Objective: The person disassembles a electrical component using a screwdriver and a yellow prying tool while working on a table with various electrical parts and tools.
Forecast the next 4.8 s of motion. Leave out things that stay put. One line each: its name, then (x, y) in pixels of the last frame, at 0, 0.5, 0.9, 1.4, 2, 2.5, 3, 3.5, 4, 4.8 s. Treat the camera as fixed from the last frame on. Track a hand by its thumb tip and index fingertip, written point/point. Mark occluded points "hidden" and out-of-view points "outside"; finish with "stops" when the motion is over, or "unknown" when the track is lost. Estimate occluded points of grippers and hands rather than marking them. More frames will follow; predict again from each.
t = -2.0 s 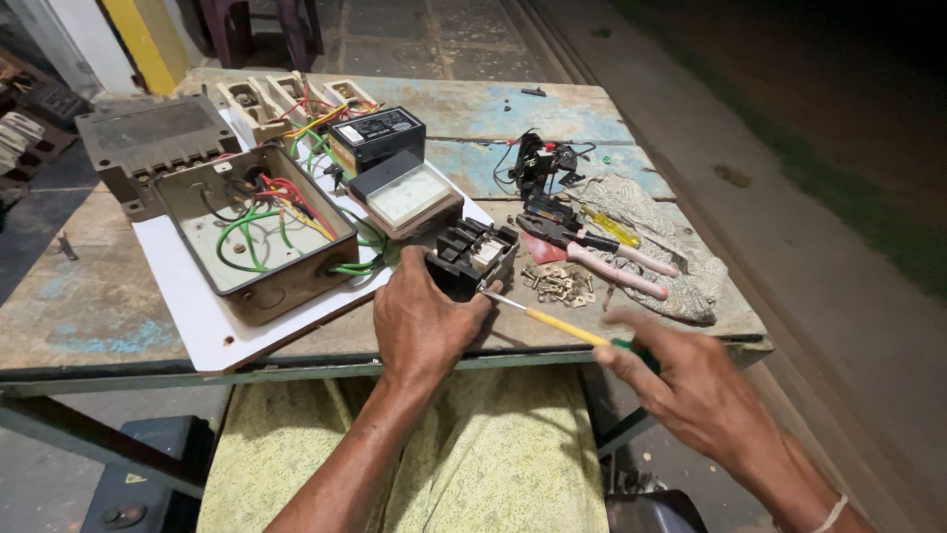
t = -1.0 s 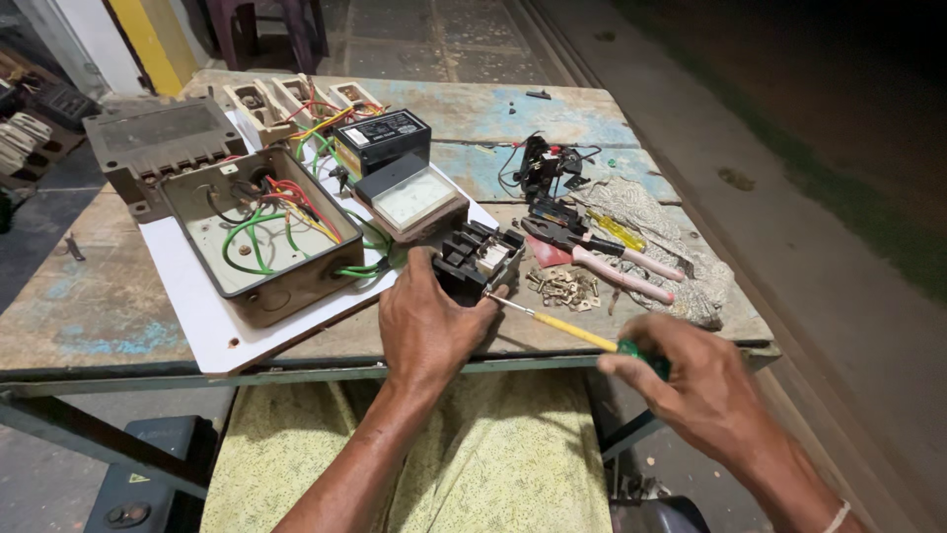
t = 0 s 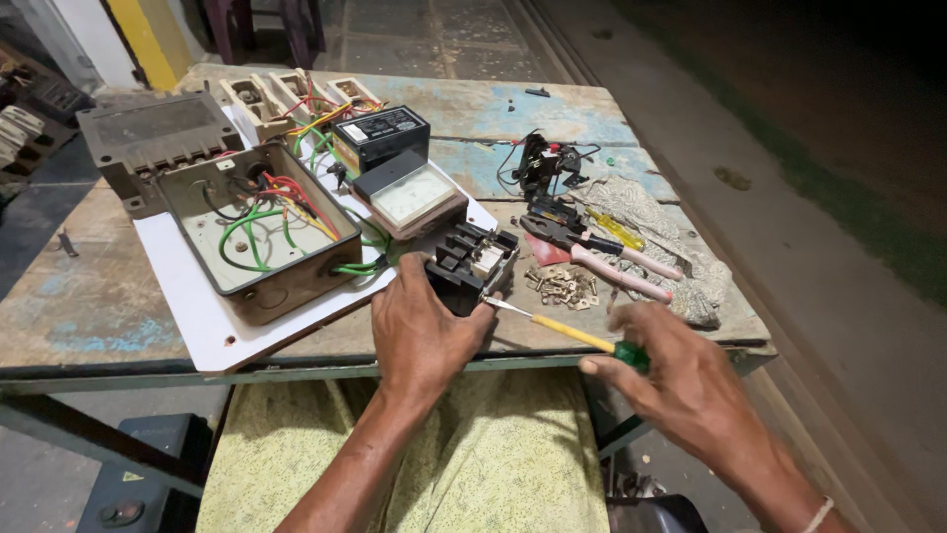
yellow screwdriver with green handle: (583, 336) (578, 324) (572, 323) (573, 329) (532, 301) stops
left hand: (485, 305)/(431, 271) (487, 316)/(430, 272) (489, 318)/(426, 279) (490, 320)/(423, 280) (475, 325)/(421, 281) stops
right hand: (593, 362)/(613, 334) (590, 337)/(596, 331) (581, 341)/(594, 330) (574, 334)/(586, 327) (508, 310)/(502, 325) (488, 305)/(492, 319) (489, 310)/(497, 323) (486, 306)/(490, 321) (489, 310)/(493, 319) (493, 298)/(491, 317)

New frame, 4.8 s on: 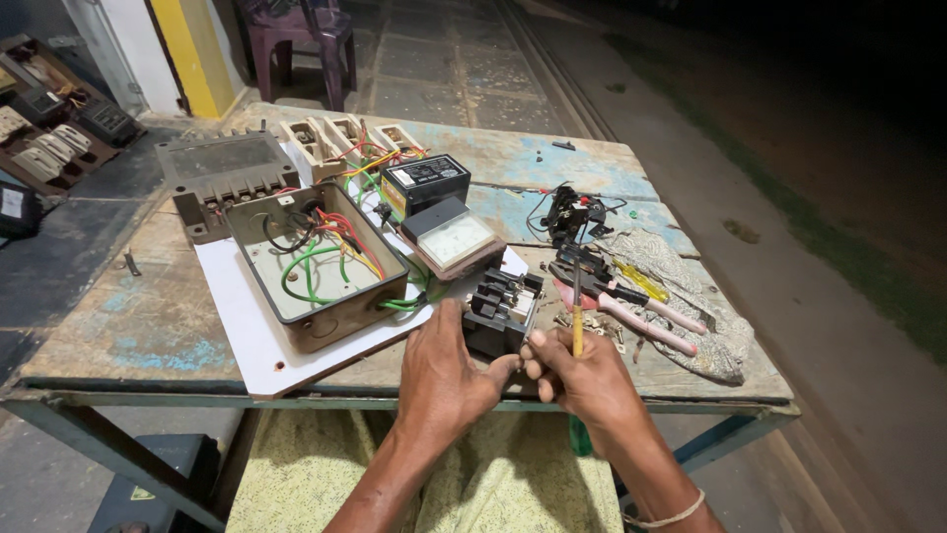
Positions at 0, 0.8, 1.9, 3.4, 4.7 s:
yellow screwdriver with green handle: (577, 339) (582, 341) (580, 342) (658, 336) (690, 340)
black contactor block: (502, 311) (502, 312) (502, 311) (505, 313) (521, 307)
left hand: (510, 364)/(466, 317) (513, 364)/(465, 319) (514, 365)/(464, 316) (523, 372)/(464, 302) (531, 344)/(499, 272)
right hand: (534, 338)/(530, 356) (525, 351)/(530, 357) (532, 346)/(530, 360) (626, 345)/(624, 342) (701, 306)/(667, 318)

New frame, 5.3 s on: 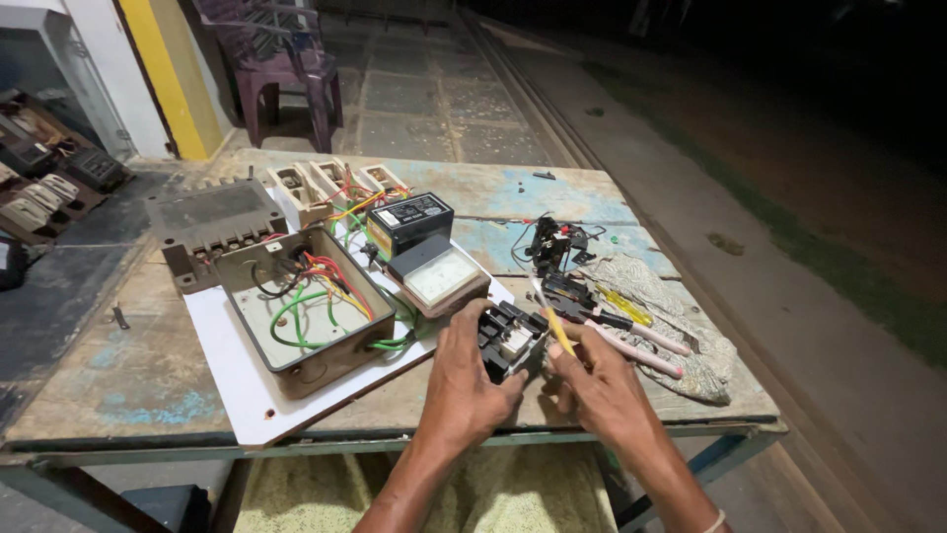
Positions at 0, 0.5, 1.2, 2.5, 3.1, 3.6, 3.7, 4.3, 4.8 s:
yellow screwdriver with green handle: (561, 335) (555, 342) (604, 393) (583, 352) (590, 393) (599, 422) stops
left hand: (523, 375)/(487, 305) (507, 380)/(476, 304) (521, 367)/(479, 300) (535, 358)/(496, 294) (516, 372)/(472, 304) (529, 363)/(471, 304) stops
right hand: (555, 352)/(552, 336) (561, 365)/(562, 337) (621, 424)/(619, 402) (598, 378)/(582, 364) (615, 424)/(608, 404) (631, 456)/(619, 434) (626, 448)/(615, 428) (636, 441)/(614, 424) (643, 443)/(617, 431)

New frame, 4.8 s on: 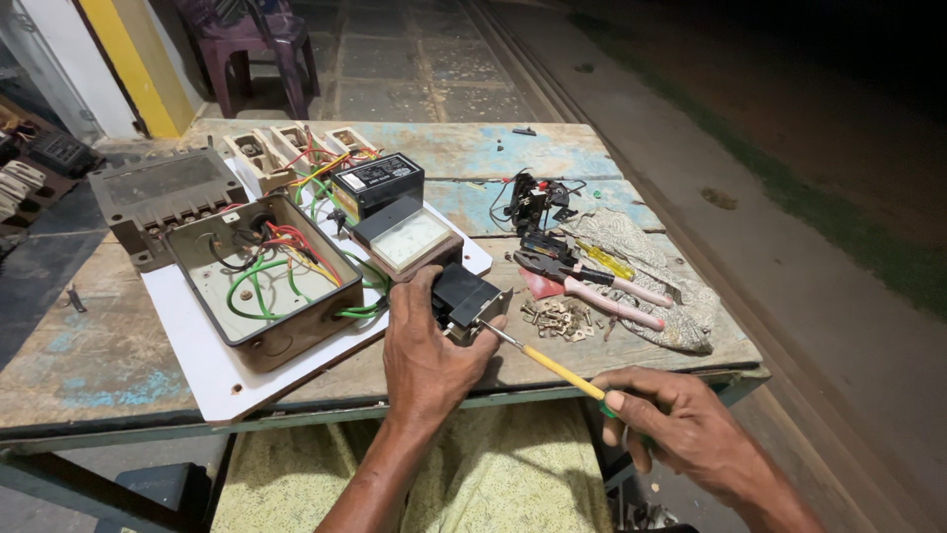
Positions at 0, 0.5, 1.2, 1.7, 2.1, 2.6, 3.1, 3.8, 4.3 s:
right hand: (618, 398)/(594, 388) (616, 392)/(592, 387) (618, 386)/(591, 381) (619, 387)/(593, 381) (612, 392)/(594, 386) (608, 412)/(608, 380) (598, 417)/(600, 373) (591, 422)/(602, 380) (610, 406)/(614, 376)

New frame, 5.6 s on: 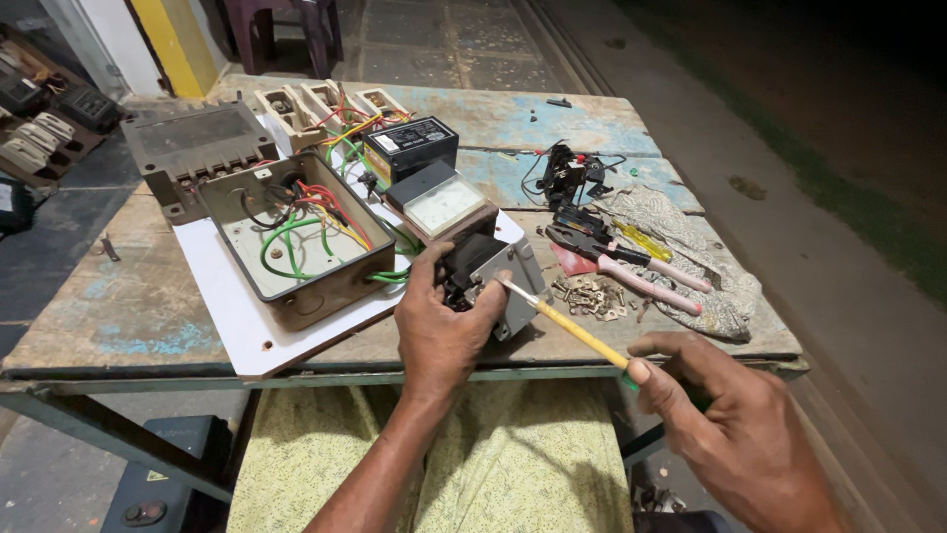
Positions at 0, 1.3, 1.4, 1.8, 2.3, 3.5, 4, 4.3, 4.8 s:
yellow screwdriver with green handle: (595, 343) (590, 348) (590, 349) (600, 357) (604, 342) (618, 341) stops
left hand: (503, 281)/(459, 246) (508, 286)/(450, 244) (508, 285)/(450, 245) (518, 295)/(452, 244) (511, 296)/(448, 246) (521, 295)/(457, 246) stops
right hand: (640, 377)/(636, 359) (645, 380)/(640, 369) (635, 376)/(637, 346) (629, 378)/(626, 384) (633, 378)/(627, 340) (638, 375)/(659, 346) (644, 379)/(644, 359) (637, 393)/(646, 349) (633, 380)/(655, 352)

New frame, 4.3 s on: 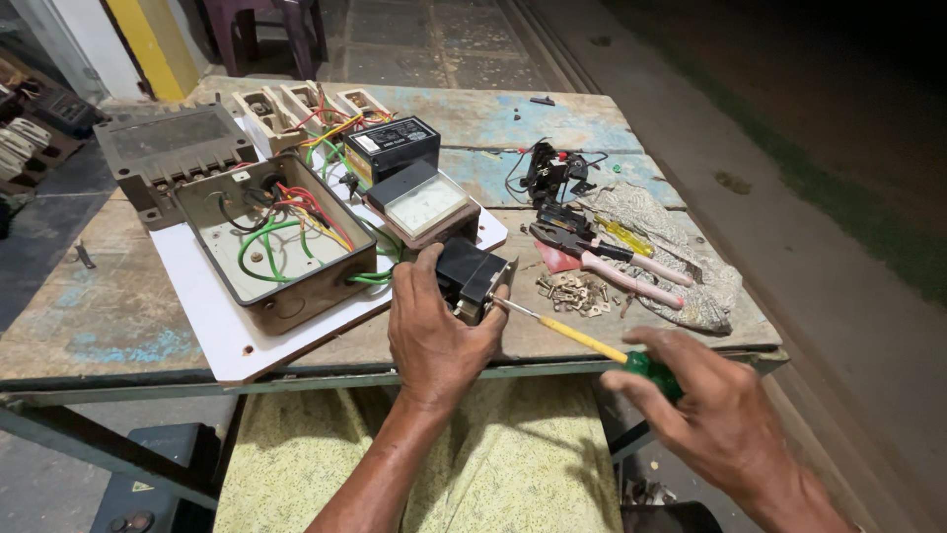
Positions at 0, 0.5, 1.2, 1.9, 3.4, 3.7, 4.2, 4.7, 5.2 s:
yellow screwdriver with green handle: (595, 343) (596, 342) (592, 344) (594, 344) (589, 343) (581, 339) (566, 331) (573, 325) (539, 303)
left hand: (503, 292)/(439, 245) (502, 292)/(436, 244) (502, 291)/(438, 243) (500, 293)/(437, 244) (501, 297)/(436, 244) (500, 297)/(437, 245) (499, 299)/(433, 247) (499, 300)/(434, 248) (489, 308)/(433, 248)
right hand: (618, 387)/(627, 343) (615, 374)/(636, 345) (620, 380)/(634, 349) (621, 387)/(637, 342) (604, 362)/(615, 351) (591, 356)/(598, 342) (574, 349)/(576, 327) (546, 320)/(544, 317) (499, 304)/(504, 312)

